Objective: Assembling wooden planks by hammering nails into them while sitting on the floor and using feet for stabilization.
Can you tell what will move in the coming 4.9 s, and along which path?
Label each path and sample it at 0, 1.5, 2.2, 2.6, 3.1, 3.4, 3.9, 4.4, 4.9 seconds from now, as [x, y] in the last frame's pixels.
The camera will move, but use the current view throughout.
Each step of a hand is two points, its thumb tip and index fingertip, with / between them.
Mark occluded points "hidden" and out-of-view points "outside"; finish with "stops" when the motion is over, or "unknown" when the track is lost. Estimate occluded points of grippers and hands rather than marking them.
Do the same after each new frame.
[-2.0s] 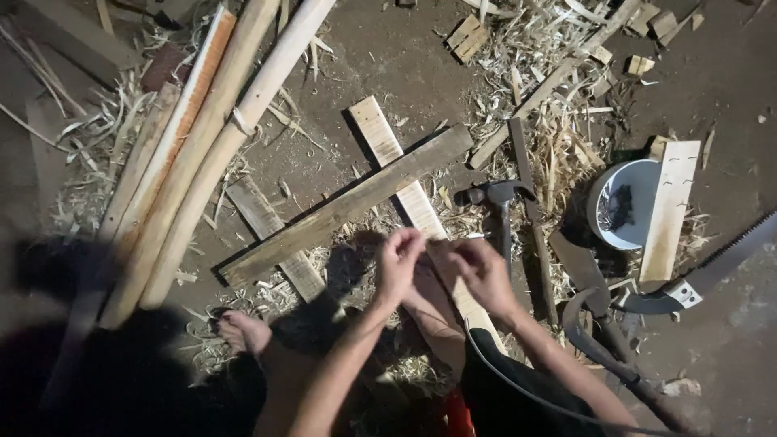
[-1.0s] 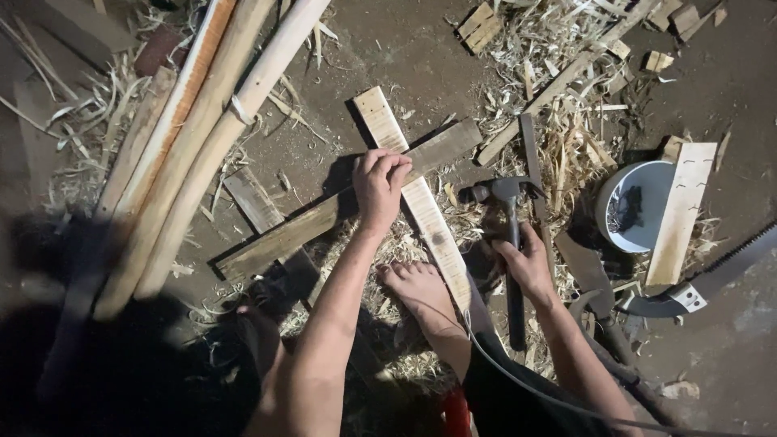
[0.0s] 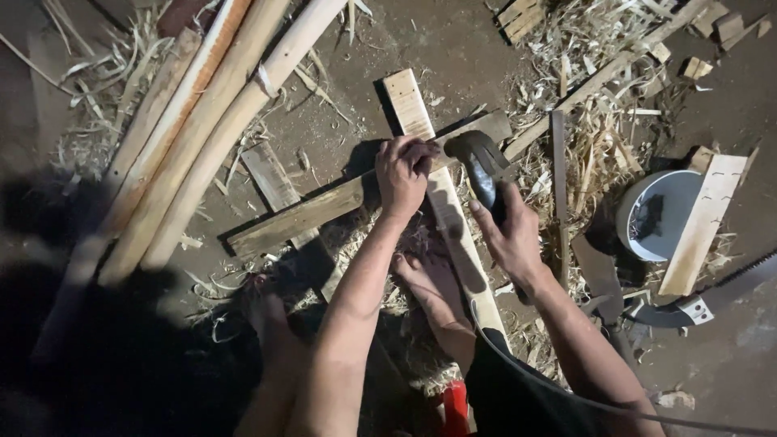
claw hammer with dark handle: [484, 182] [478, 182] [484, 181] [476, 182] [480, 178] [468, 178] [493, 180] [466, 184] [475, 179]
left hand: [436, 156]/[436, 160] [416, 159]/[405, 161] [414, 160]/[405, 165] [410, 162]/[404, 168] [415, 161]/[404, 169] [412, 162]/[403, 163] [411, 160]/[404, 164] [411, 160]/[401, 165] [408, 159]/[399, 170]

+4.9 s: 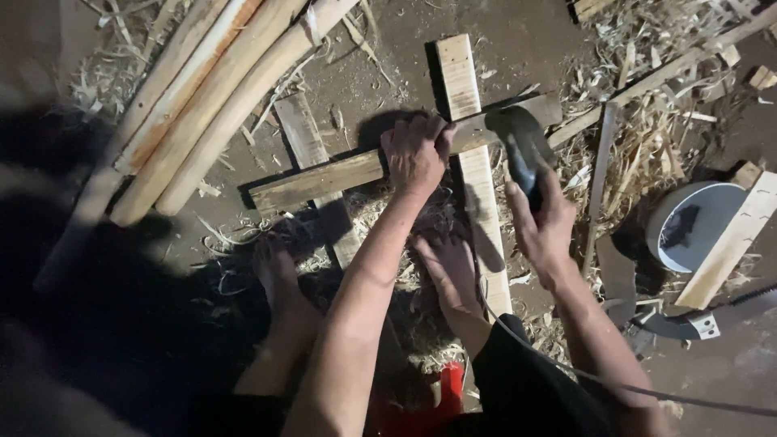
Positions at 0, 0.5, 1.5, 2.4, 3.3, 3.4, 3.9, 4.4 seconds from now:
claw hammer with dark handle: [523, 155] [511, 160] [545, 169] [553, 169] stops
left hand: [451, 123]/[438, 134] [456, 127]/[443, 129] [464, 124]/[447, 126] [462, 119]/[448, 119] [464, 120]/[450, 121] [463, 121]/[449, 122] [463, 118]/[449, 118] [498, 215]/[493, 203]
right hand: [505, 185]/[522, 163] [497, 184]/[512, 168] [537, 185]/[531, 177] [681, 212]/[686, 213] [712, 237]/[710, 231] [714, 236]/[710, 233] [710, 236]/[711, 241] [524, 220]/[512, 234]

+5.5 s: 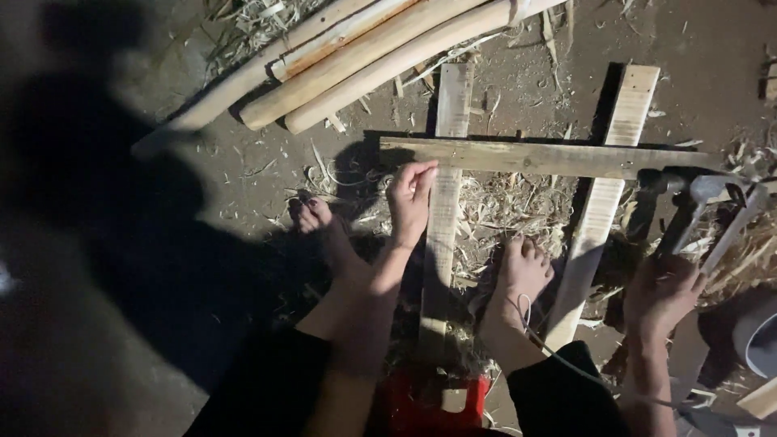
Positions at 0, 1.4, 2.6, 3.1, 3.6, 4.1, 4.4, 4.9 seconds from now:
claw hammer with dark handle: [682, 221] [684, 223] [480, 174] [505, 173] [632, 238] [668, 247] [676, 231] [659, 225]
left hand: [443, 171]/[440, 168] [445, 148]/[442, 147] [439, 150]/[439, 151] [434, 178]/[417, 171] [440, 192]/[414, 176] [383, 171]/[373, 162] [344, 186]/[327, 180] [339, 184]/[326, 179]
right hand: [644, 252]/[650, 256] [649, 231]/[679, 225] [471, 196]/[483, 179] [500, 198]/[515, 180] [593, 248]/[621, 248] [658, 249]/[662, 246] [666, 234]/[680, 237] [646, 258]/[665, 253]

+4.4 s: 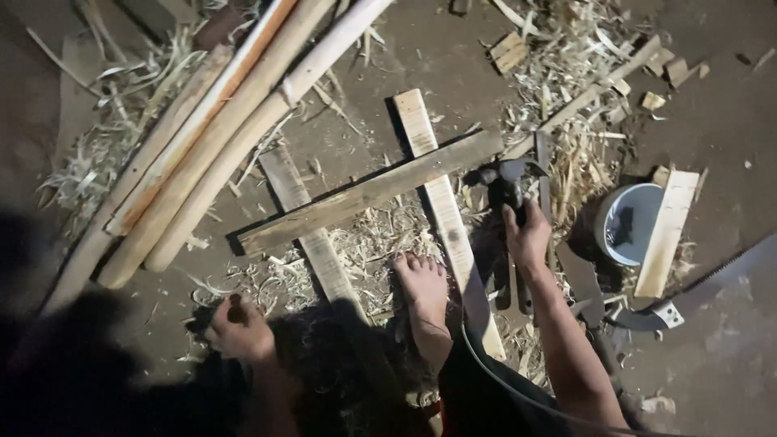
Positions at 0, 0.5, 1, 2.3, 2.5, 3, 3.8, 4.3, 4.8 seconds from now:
short thin wooden stick: hidden hidden hidden [240, 381] [240, 383] [245, 323] [270, 277] [295, 266] [306, 266]
left hand: [246, 301]/[227, 304] [245, 299]/[232, 301] [250, 296]/[237, 297] [280, 323]/[274, 316] [274, 321]/[267, 316] [243, 351]/[230, 350] [252, 308]/[241, 299] [293, 258]/[273, 259] [306, 263]/[291, 258]
right hand: [508, 211]/[519, 207] [505, 236]/[515, 225] [566, 273]/[582, 256] [414, 271]/[415, 261] [417, 268]/[417, 260] [362, 281]/[369, 260] [317, 277]/[344, 245] [319, 279]/[346, 249] [311, 277]/[340, 246]

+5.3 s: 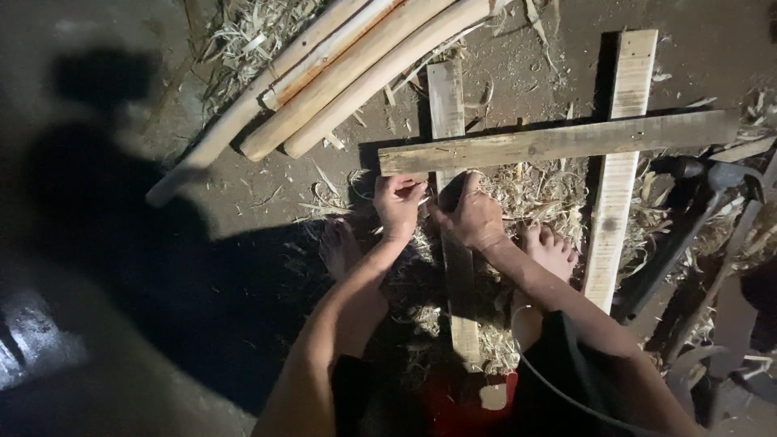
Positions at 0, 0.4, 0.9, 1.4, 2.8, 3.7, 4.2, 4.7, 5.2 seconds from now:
claw hammer with dark handle: [701, 214] [701, 214] [711, 222] [709, 231] [507, 178] [543, 174] stops
left hand: [429, 186]/[415, 179] [421, 190]/[405, 182] [451, 191]/[435, 185] [433, 174]/[431, 176] [437, 169]/[436, 185] [445, 177]/[425, 180] [453, 158]/[444, 145] stops
right hand: [433, 213]/[469, 187] [453, 214]/[472, 188] [682, 245]/[715, 251] [662, 246]/[696, 247] [488, 210]/[496, 184] [519, 205]/[531, 197] [525, 198]/[536, 182] [518, 202]/[531, 195] [516, 202]/[529, 192]

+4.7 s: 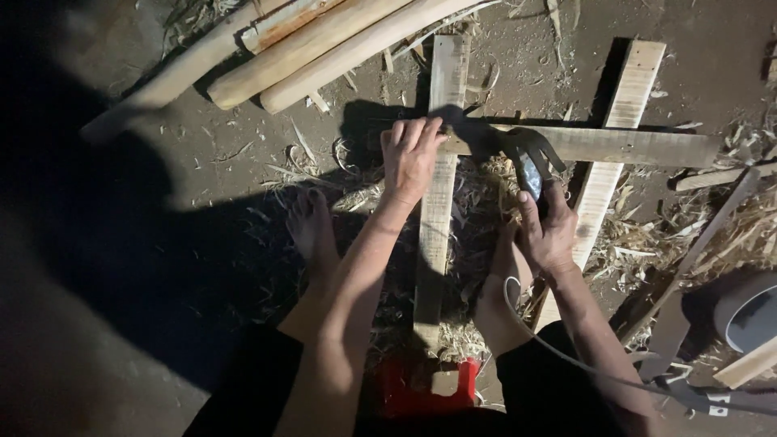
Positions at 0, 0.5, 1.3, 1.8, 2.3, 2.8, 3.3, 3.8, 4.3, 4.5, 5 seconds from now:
claw hammer with dark handle: [529, 171] [531, 173] [533, 170] [514, 170] [490, 167] [480, 162] [500, 157] [508, 176] [481, 153] [511, 156] [484, 153]
left hand: [449, 135]/[442, 118] [450, 134]/[442, 120] [451, 134]/[442, 123] [428, 155]/[411, 157] [444, 139]/[440, 154] [427, 146]/[423, 151] [432, 143]/[427, 152] [430, 145]/[432, 158] [430, 143]/[430, 158] [429, 146]/[427, 159] [428, 142]/[421, 156]
right hand: [514, 194]/[526, 188] [514, 193]/[526, 185] [515, 190]/[527, 185] [504, 195]/[513, 180] [482, 192]/[497, 179] [482, 183]/[493, 168] [500, 177]/[508, 147] [507, 201]/[512, 205] [490, 174]/[499, 150] [509, 182]/[517, 152] [474, 176]/[488, 162]

